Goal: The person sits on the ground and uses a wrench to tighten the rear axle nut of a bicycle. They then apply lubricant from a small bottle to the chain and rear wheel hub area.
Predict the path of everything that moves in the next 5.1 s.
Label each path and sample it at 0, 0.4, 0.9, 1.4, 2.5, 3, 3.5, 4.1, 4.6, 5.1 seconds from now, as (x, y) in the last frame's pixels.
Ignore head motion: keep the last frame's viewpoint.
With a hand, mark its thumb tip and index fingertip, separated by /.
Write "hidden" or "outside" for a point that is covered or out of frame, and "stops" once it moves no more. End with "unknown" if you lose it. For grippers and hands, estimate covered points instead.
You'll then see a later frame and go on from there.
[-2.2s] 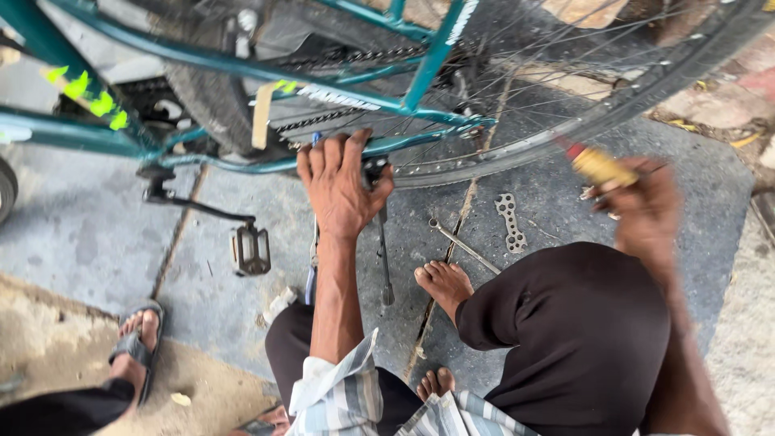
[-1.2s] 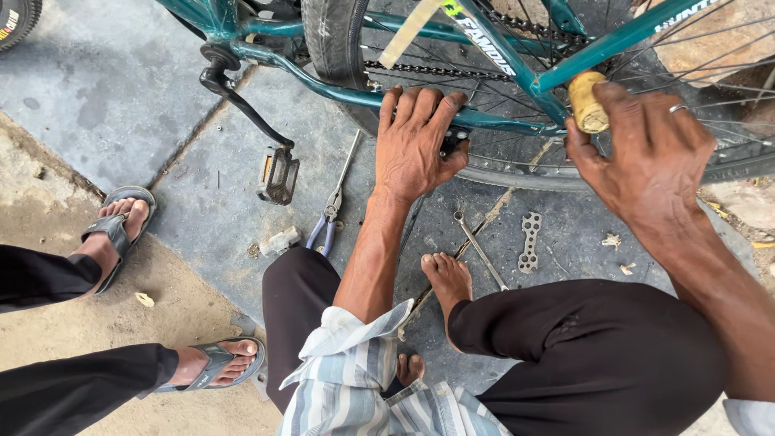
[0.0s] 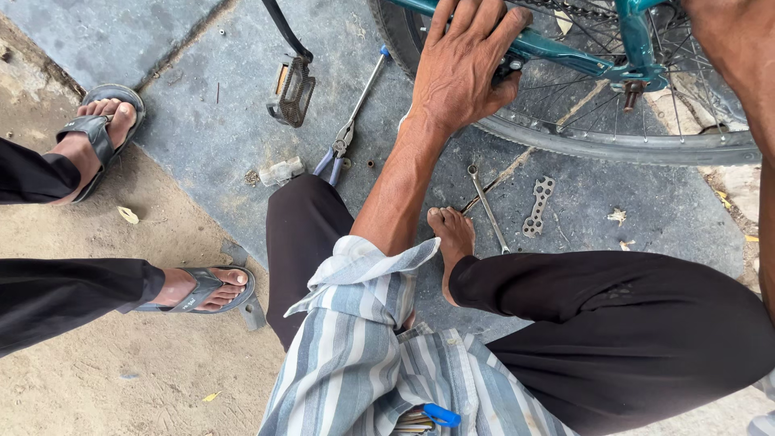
small yellow oil bottle with red nozzle: hidden hidden hidden hidden (685, 34) (709, 17) hidden hidden hidden hidden
right hand: (688, 36)/(699, 35) (663, 78)/(677, 69) (660, 89)/(680, 72) (645, 104)/(669, 79) (666, 72)/(711, 25) (679, 50)/(703, 22) (673, 69)/(693, 50) (675, 56)/(695, 43) (672, 51)/(690, 44) (693, 39)/(709, 38)

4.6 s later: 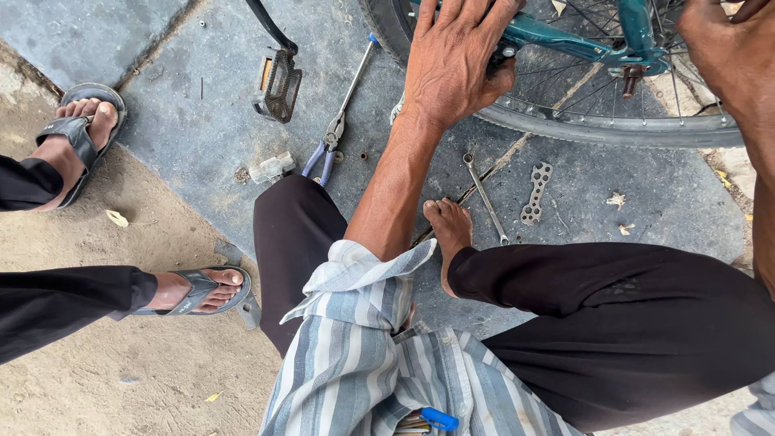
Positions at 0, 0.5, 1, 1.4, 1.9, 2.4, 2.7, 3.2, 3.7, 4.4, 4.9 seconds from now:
small yellow oil bottle with red nozzle: hidden hidden outside outside outside outside outside outside outside (680, 68) (709, 38)
teal bicycle with rear rack: (547, 30) (547, 30) (547, 30) (547, 30) (547, 30) outside outside outside outside outside outside
left hand: (502, 68)/outside (499, 69)/(517, 2) (500, 66)/(514, 2) outside unknown
right hand: (675, 33)/(694, 25) (697, 19)/(714, 17) (719, 51)/(746, 35) outside outside outside (765, 242)/outside outside outside (700, 75)/(687, 62) (731, 44)/(709, 41)

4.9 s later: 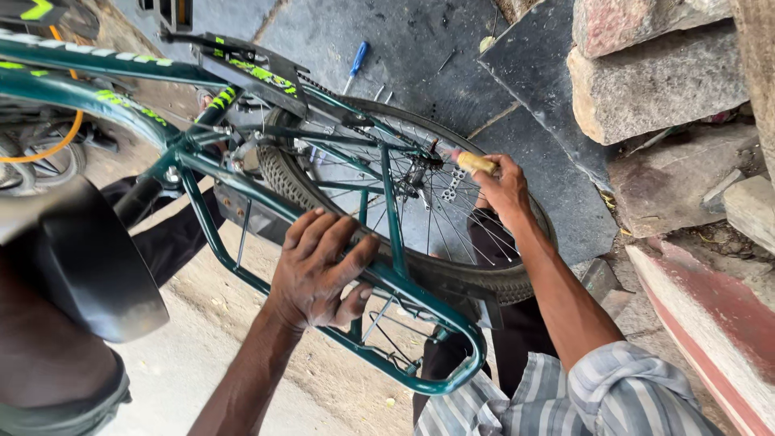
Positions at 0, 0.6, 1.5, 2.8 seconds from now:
small yellow oil bottle with red nozzle: (473, 162) (467, 155) (463, 154) (525, 113)
teal bicycle with rear rack: (224, 136) (226, 145) (224, 151) (180, 220)
left hand: (369, 283)/(376, 236) (370, 283)/(373, 232) (375, 282)/(377, 234) (376, 264)/(373, 220)
right hand: (474, 173)/(482, 160) (469, 167)/(479, 158) (464, 162)/(477, 155) (544, 150)/(527, 118)

